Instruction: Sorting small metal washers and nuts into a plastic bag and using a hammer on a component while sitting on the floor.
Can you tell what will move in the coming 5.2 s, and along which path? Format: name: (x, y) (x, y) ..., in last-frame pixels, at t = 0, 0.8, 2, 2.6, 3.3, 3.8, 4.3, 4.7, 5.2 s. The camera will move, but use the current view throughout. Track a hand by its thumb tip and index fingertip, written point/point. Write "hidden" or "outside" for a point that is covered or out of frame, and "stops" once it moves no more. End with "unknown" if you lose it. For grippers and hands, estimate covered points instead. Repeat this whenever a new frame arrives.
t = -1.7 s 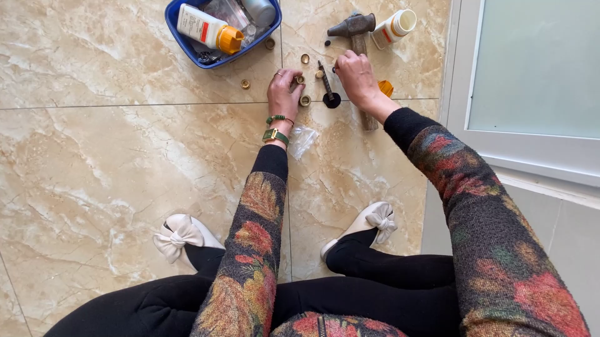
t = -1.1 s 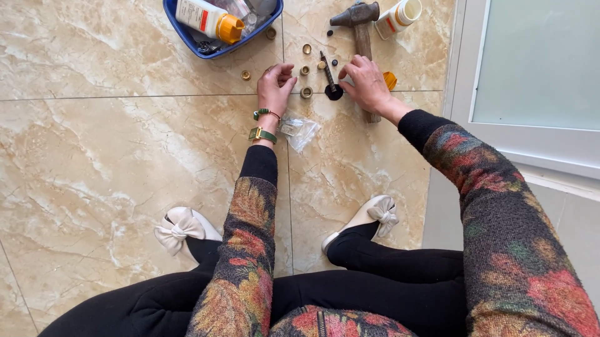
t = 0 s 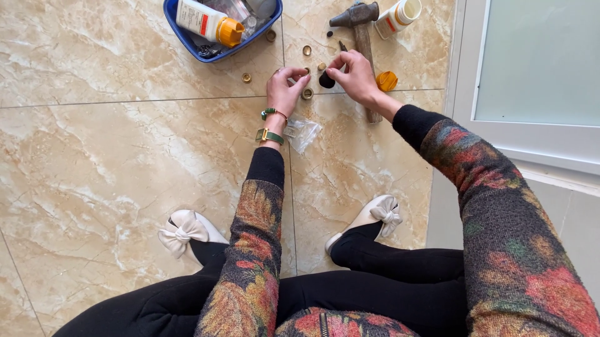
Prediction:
small clear plastic bag of metal parts: (301, 133) (301, 133) (301, 133) (301, 133) (302, 83) (298, 69) (302, 73) (304, 72) (290, 109)
large black fabric disc: (327, 81) (316, 90) stops
small black fabric disc: (326, 76) (311, 67) (304, 69) stops
left hand: (308, 79)/(306, 73) (308, 70)/(312, 71) (303, 69)/(296, 76) (293, 85)/(287, 82) (287, 85)/(289, 80) (287, 76)/(291, 67) (298, 84)/(296, 73) (302, 83)/(297, 73) (278, 111)/(279, 106)
right hand: (329, 71)/(332, 73) (314, 65)/(312, 66) (317, 61)/(315, 60) (320, 134)/(317, 113) (324, 54)/(321, 44) (322, 66)/(313, 61) (309, 78)/(308, 75) (309, 79)/(308, 76) (318, 61)/(320, 63)

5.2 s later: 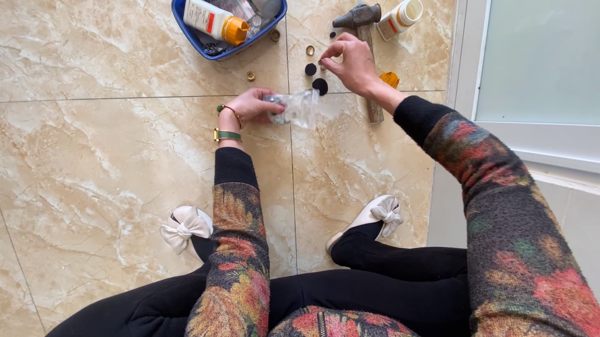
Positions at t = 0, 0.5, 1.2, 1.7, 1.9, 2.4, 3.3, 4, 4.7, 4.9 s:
small clear plastic bag of metal parts: (293, 108) (302, 115) (307, 124) stops
brass die sleeve: (326, 65) (326, 65) (326, 65) (324, 69) (323, 67) (311, 70) stops
silver button shell: (321, 62) (313, 67) (309, 72) (309, 72) (309, 72) (309, 72) hidden hidden hidden hidden
left hand: (281, 109)/(282, 104) (292, 116)/(292, 111) (293, 86)/(290, 69) (306, 83)/(306, 67) (308, 81)/(306, 69) stops
right hand: (322, 60)/(324, 61) (316, 65)/(318, 67) (335, 54)/(330, 48) (325, 69)/(327, 65) (325, 65)/(328, 60) (311, 73)/(312, 67) (312, 74)/(313, 69) (311, 73)/(318, 74) stops

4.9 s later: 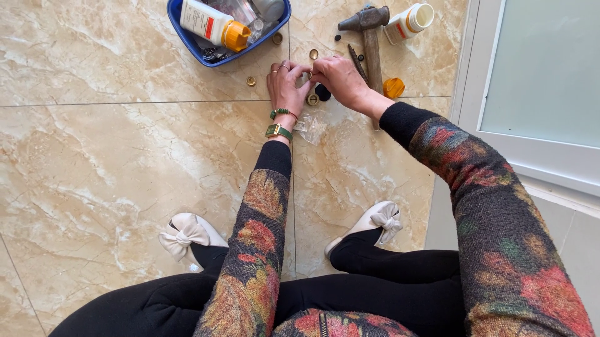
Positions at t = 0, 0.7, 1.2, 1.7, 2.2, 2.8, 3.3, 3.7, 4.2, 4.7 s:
small clear plastic bag of metal parts: (310, 126) (310, 126) (310, 120) (307, 91) (308, 76) (312, 72) (312, 73) (315, 73) (318, 68) (318, 76)
brass die sleeve: (311, 75) (325, 68) stops
left hand: (313, 80)/(310, 72) (310, 79)/(309, 70) (295, 125)/(300, 96) (298, 92)/(294, 85) (296, 79)/(287, 56) (303, 75)/(299, 65) (306, 76)/(300, 66) (301, 81)/(300, 67) (299, 69)/(299, 61) (305, 78)/(303, 73)
right hand: (313, 78)/(319, 78) (327, 61)/(327, 56) (334, 64)/(332, 54) (330, 91)/(329, 75) (318, 83)/(309, 73) (318, 70)/(311, 67) (317, 78)/(311, 71) (314, 74)/(309, 68) (318, 66)/(313, 65) (313, 77)/(313, 72)

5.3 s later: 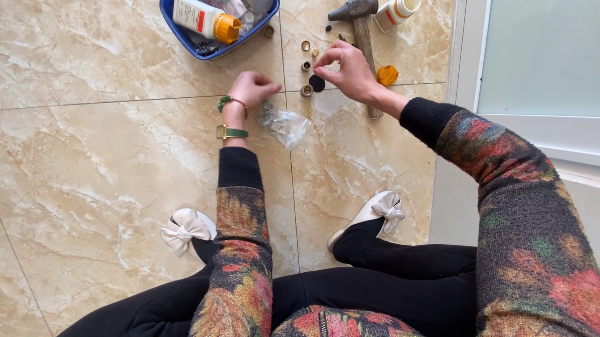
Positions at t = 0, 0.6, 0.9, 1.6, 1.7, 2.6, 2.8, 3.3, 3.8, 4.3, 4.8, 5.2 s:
brass die sleeve: (321, 60) (321, 60) (321, 60) (321, 60) (321, 60) (321, 60) (321, 60) (317, 60) (309, 64) (309, 65) (310, 67) hidden
small silver button back: (314, 69) (304, 59) (303, 61) (313, 60) (313, 60) (333, 38) (330, 48) hidden hidden hidden hidden hidden
left hand: (279, 89)/(272, 89) (298, 57)/(303, 54) (302, 61)/(304, 63) (295, 58)/(298, 60) (295, 62)/(297, 55) (306, 69)/(306, 56) (311, 77)/(312, 55) (306, 74)/(309, 59) stops
right hand: (315, 69)/(318, 71) (306, 62)/(302, 53) (310, 63)/(305, 58) (313, 62)/(313, 58) (313, 62)/(313, 58) (337, 43)/(334, 37) (338, 51)/(331, 50) (321, 64)/(318, 58) (313, 68)/(313, 65) (312, 68)/(314, 63) (308, 62)/(309, 61) (305, 64)/(313, 63)

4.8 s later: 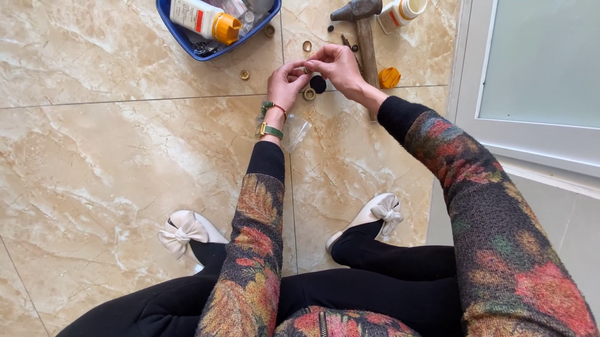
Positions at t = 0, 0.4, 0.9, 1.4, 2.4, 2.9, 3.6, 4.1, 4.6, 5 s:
right hand: (307, 65)/(308, 64) (304, 66)/(312, 65) (305, 63)/(313, 65) (312, 69)/(309, 64) (310, 70)/(307, 67) (308, 70)/(307, 70) (311, 69)/(309, 67) (314, 71)/(315, 70) stops

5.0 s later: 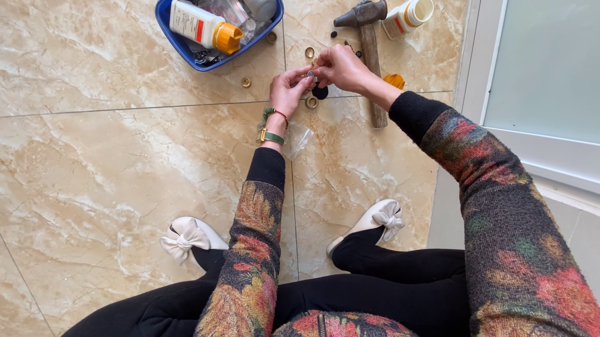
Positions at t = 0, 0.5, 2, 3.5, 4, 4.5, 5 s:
hammer with wooden handle: (368, 40) (368, 40) (368, 40) (362, 33) (320, 64) (319, 49) (318, 57)
brass cylindrical die base: hidden hidden (300, 59) (291, 70) stops
brass die sleeve: hidden hidden (303, 56) (295, 66) stops
small brass plunger: hidden hidden (304, 53) (299, 63) stops
left hand: (310, 79)/(310, 68) (310, 79)/(311, 67) (307, 63)/(304, 52) (298, 70)/(295, 62) stops
right hand: (315, 73)/(316, 77) (315, 72)/(315, 74) (309, 56)/(311, 51) (355, 24)/(357, 19) (315, 75)/(318, 51) (311, 57)/(314, 44) (313, 64)/(317, 48)

